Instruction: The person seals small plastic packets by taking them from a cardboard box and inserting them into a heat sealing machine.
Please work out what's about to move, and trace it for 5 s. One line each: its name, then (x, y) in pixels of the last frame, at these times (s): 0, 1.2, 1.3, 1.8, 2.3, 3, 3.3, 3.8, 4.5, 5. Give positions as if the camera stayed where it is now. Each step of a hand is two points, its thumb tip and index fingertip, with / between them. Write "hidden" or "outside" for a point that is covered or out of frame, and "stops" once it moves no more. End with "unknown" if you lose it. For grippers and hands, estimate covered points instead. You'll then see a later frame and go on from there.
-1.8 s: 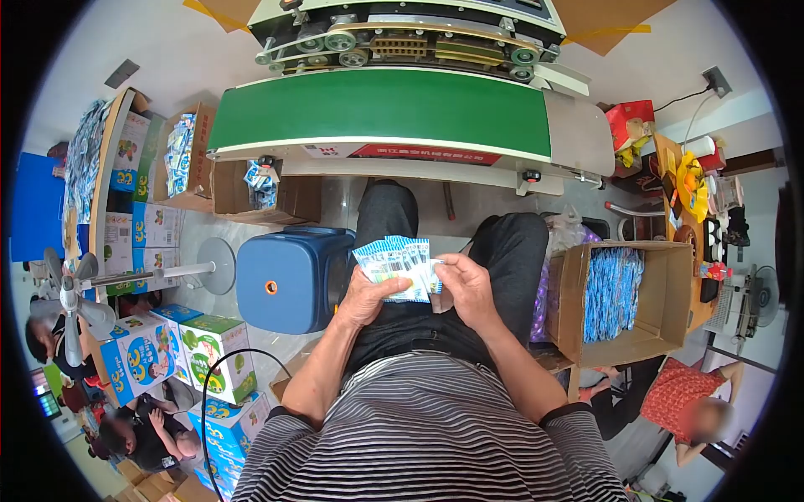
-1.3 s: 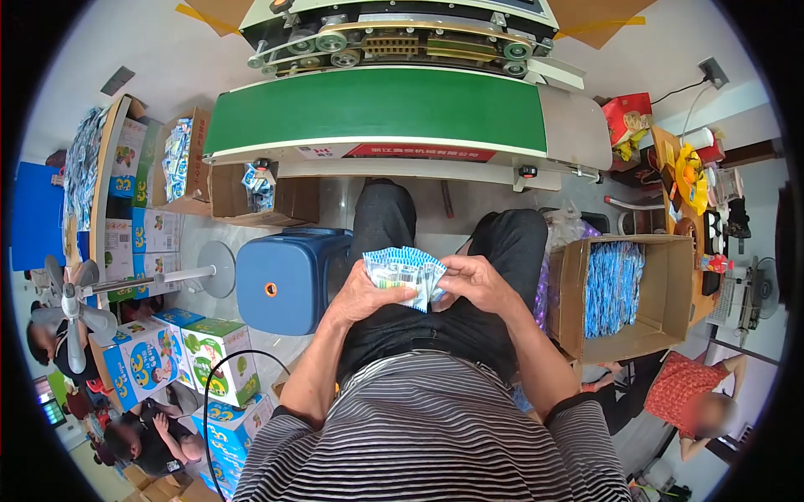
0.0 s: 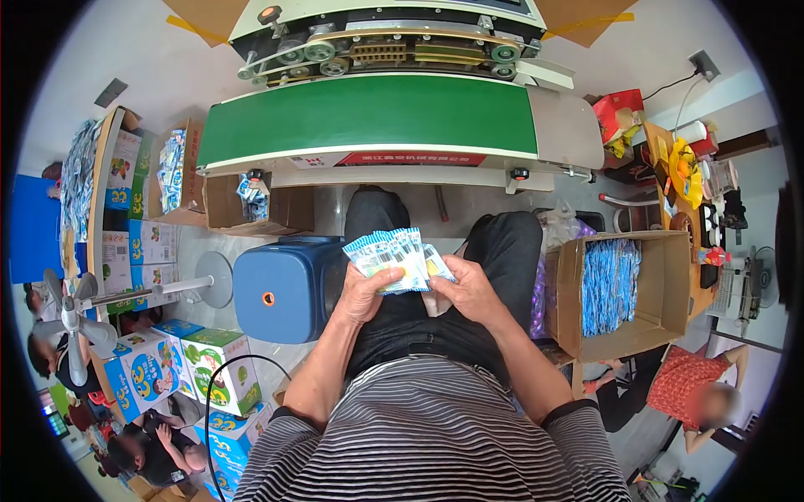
stack of blue-and-white packets: (387, 260) (394, 220) (398, 219) (404, 207) (390, 200) (412, 169) (431, 137) (486, 95) (472, 84) (474, 83)
small blue-and-white packet: (436, 265) (554, 109) (554, 95) (524, 82) (432, 71) (432, 71) (432, 71) hidden hidden hidden
small blue-and-white packet: hidden hidden hidden hidden hidden hidden (485, 117) (553, 86) (501, 72) (375, 59)
left hand: (399, 272)/(398, 247) (410, 236)/(403, 207) (413, 234)/(407, 206) (416, 222)/(409, 197) (404, 214)/(397, 189) (429, 180)/(424, 157) (454, 148)/(449, 129) (500, 105)/(495, 96) (486, 89)/(480, 83) (488, 91)/(482, 84)
right hand: (432, 279)/(425, 272) (558, 118)/(548, 111) (558, 102)/(548, 99) (526, 84)/(517, 83) (468, 80)/(462, 86) (454, 173)/(442, 174) (493, 136)/(478, 135) (556, 95)/(548, 98) (506, 72)/(499, 79) (510, 88)/(494, 94)

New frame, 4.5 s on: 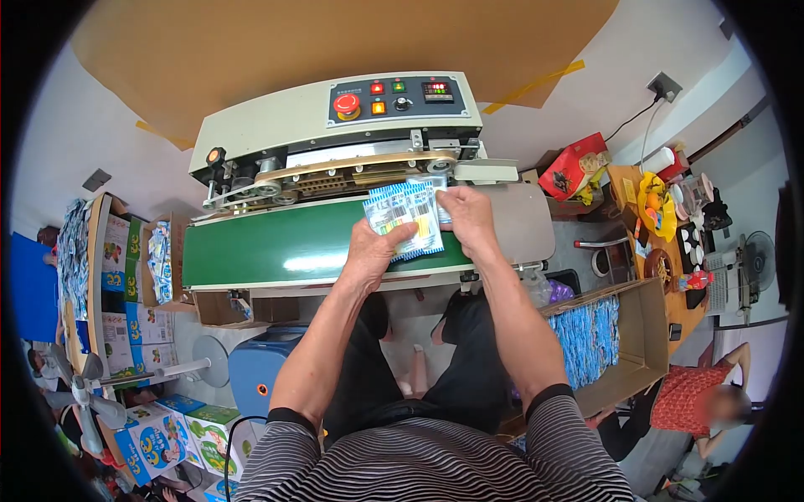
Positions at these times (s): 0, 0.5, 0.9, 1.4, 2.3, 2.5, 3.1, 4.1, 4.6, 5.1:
stack of blue-and-white packets: (403, 220) (405, 218) (405, 217) (395, 215) (396, 215) (385, 213) (385, 215) (398, 224) (409, 214) hidden
small blue-and-white packet: (435, 192) (310, 213) (310, 213) hidden hidden hidden hidden hidden hidden hidden
small blue-and-white packet: hidden hidden hidden (475, 198) (322, 211) (322, 211) (322, 211) hidden hidden hidden
small blue-and-white packet: hidden hidden hidden hidden hidden (452, 209) (442, 196) (229, 224) hidden hidden
small blue-and-white packet: hidden hidden hidden hidden hidden hidden hidden (469, 198) (378, 195) (378, 195)
left hand: (415, 225)/(412, 213) (416, 229)/(414, 215) (420, 226)/(415, 209) (405, 222)/(401, 209) (412, 225)/(406, 211) (408, 223)/(401, 209) (404, 223)/(400, 213) (412, 222)/(409, 215) (415, 210)/(420, 210) (432, 214)/(435, 215)
right hand: (441, 191)/(436, 195) (439, 218)/(427, 222) (451, 214)/(440, 216) (488, 200)/(476, 201) (433, 217)/(422, 220) (463, 210)/(452, 212) (454, 189)/(445, 192) (482, 195)/(473, 198) (442, 192)/(432, 197) (476, 204)/(467, 204)

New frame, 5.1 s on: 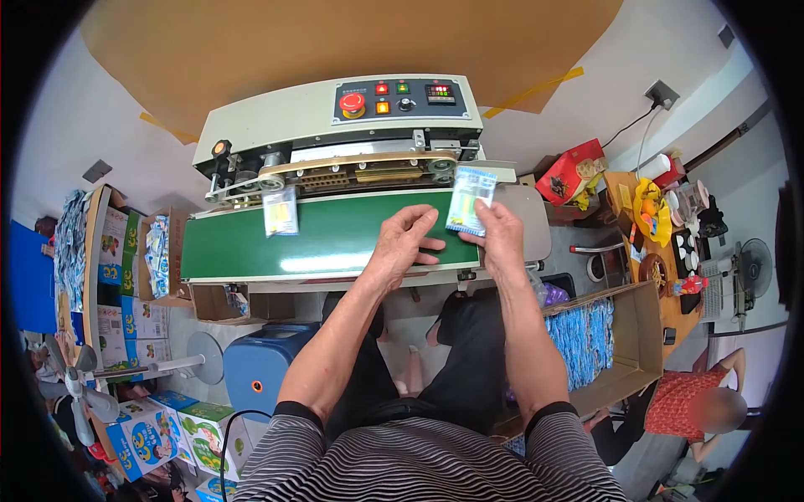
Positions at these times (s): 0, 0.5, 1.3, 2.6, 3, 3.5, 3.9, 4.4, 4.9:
stack of blue-and-white packets: hidden hidden hidden hidden hidden (590, 352) (510, 336) (444, 319) (418, 318)
small blue-and-white packet: (471, 201) (435, 196) (303, 221) hidden hidden hidden hidden hidden hidden
left hand: (433, 211)/(435, 212) (427, 219)/(430, 222) (447, 325)/(444, 329) (408, 343)/(403, 336) (412, 342)/(407, 334) (540, 351)/(542, 310) (512, 362)/(512, 332) (456, 337)/(454, 312) (431, 340)/(430, 312)
right hand: (475, 203)/(466, 203) (448, 190)/(441, 193) (602, 326)/(605, 322) (597, 359)/(603, 348) (602, 365)/(602, 361) (598, 360)/(592, 347) (521, 347)/(511, 324) (484, 342)/(474, 317) (462, 333)/(456, 323)

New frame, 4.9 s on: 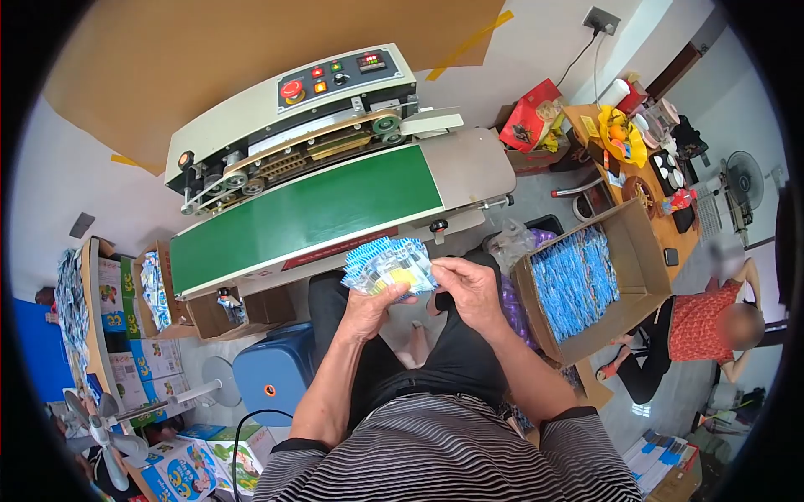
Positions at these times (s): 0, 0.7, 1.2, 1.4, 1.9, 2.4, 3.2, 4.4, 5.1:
stack of blue-and-white packets: (389, 266) (387, 260) (379, 256) (372, 246) (333, 223) (333, 204) (333, 190) (337, 173) (347, 172)
small blue-and-white packet: hidden hidden (413, 247) (405, 236) (424, 148) (387, 147) (233, 202) hidden hidden
small blue-and-white packet: hidden hidden hidden hidden hidden hidden (379, 179) hidden (217, 205)
left hand: (407, 285)/(401, 260) (406, 279)/(395, 257) (393, 270)/(382, 250) (385, 260)/(373, 240) (350, 229)/(338, 214) (348, 209)/(337, 198) (359, 193)/(352, 185) (355, 175)/(350, 171) (364, 172)/(364, 168)
right hand: (436, 272)/(428, 264) (417, 286)/(426, 268) (423, 261)/(420, 256) (417, 250)/(415, 245) (434, 159)/(429, 155) (394, 149)/(388, 151) (386, 187)/(385, 184) (382, 148)/(381, 151) (419, 139)/(418, 143)

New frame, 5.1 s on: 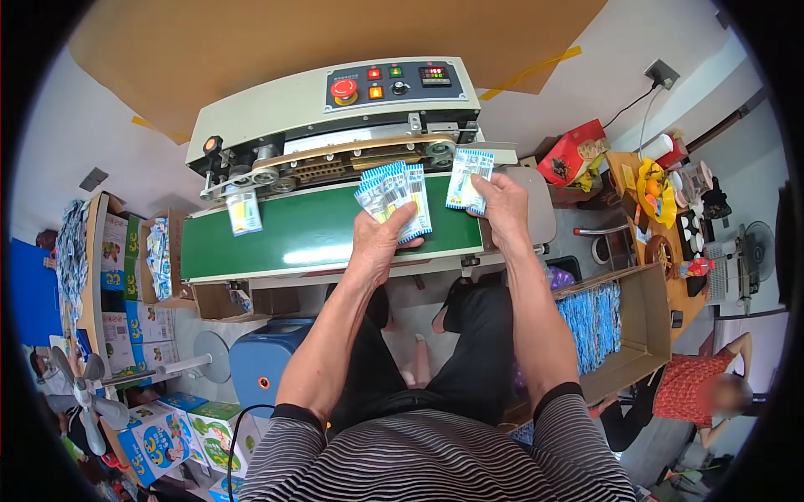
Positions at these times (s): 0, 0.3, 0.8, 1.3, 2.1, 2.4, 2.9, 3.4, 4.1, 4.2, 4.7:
small blue-and-white packet: (470, 179) (445, 176) (331, 194) (331, 194) hidden hidden hidden hidden hidden hidden hidden
small blue-and-white packet: hidden hidden hidden (447, 192) (429, 183) (347, 190) (347, 190) (347, 190) hidden hidden hidden
small blue-and-white packet: hidden hidden hidden hidden hidden hidden hidden hidden (469, 178) (461, 178) (363, 178)
left hand: (414, 204)/(411, 197) (411, 201)/(407, 194) (415, 205)/(409, 195) (416, 207)/(412, 196) (407, 205)/(400, 193) (412, 206)/(407, 195) (420, 212)/(418, 200) (419, 214)/(415, 200) (399, 203)/(395, 194) (399, 203)/(396, 195) (404, 207)/(402, 198)
right hand: (475, 175)/(471, 177) (450, 171)/(448, 175) (434, 196)/(428, 193) (453, 196)/(452, 183) (442, 173)/(438, 173) (433, 194)/(420, 197) (437, 207)/(429, 209) (435, 206)/(428, 207) (473, 176)/(465, 173) (463, 176)/(455, 176) (430, 190)/(417, 193)

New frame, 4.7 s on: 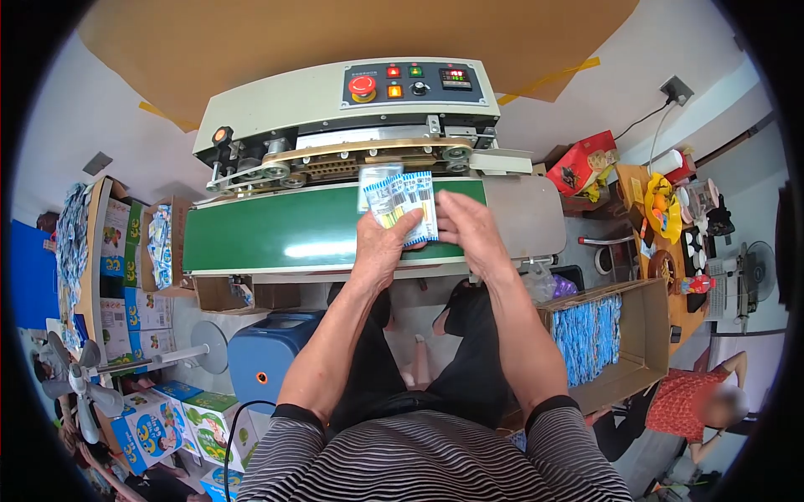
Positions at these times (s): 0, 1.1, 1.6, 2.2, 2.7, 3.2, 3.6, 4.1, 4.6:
small blue-and-white packet: hidden hidden (492, 195) (414, 171) (414, 171) (414, 171) hidden hidden hidden
small blue-and-white packet: hidden hidden hidden hidden (485, 197) (481, 187) (413, 190) (430, 235) (430, 235)
left hand: (419, 212)/(418, 202) (416, 205)/(416, 200) (419, 205)/(420, 204) (420, 213)/(426, 206) (442, 231)/(444, 225) (429, 240)/(435, 233) (425, 251)/(433, 242) (429, 327)/(428, 319) (394, 329)/(392, 323)
right hand: (446, 195)/(433, 198) (457, 181)/(443, 186) (495, 189)/(481, 187) (459, 182)/(446, 186) (490, 190)/(478, 191) (496, 183)/(487, 182) (452, 177)/(443, 179) (588, 311)/(585, 303) (600, 330)/(612, 321)

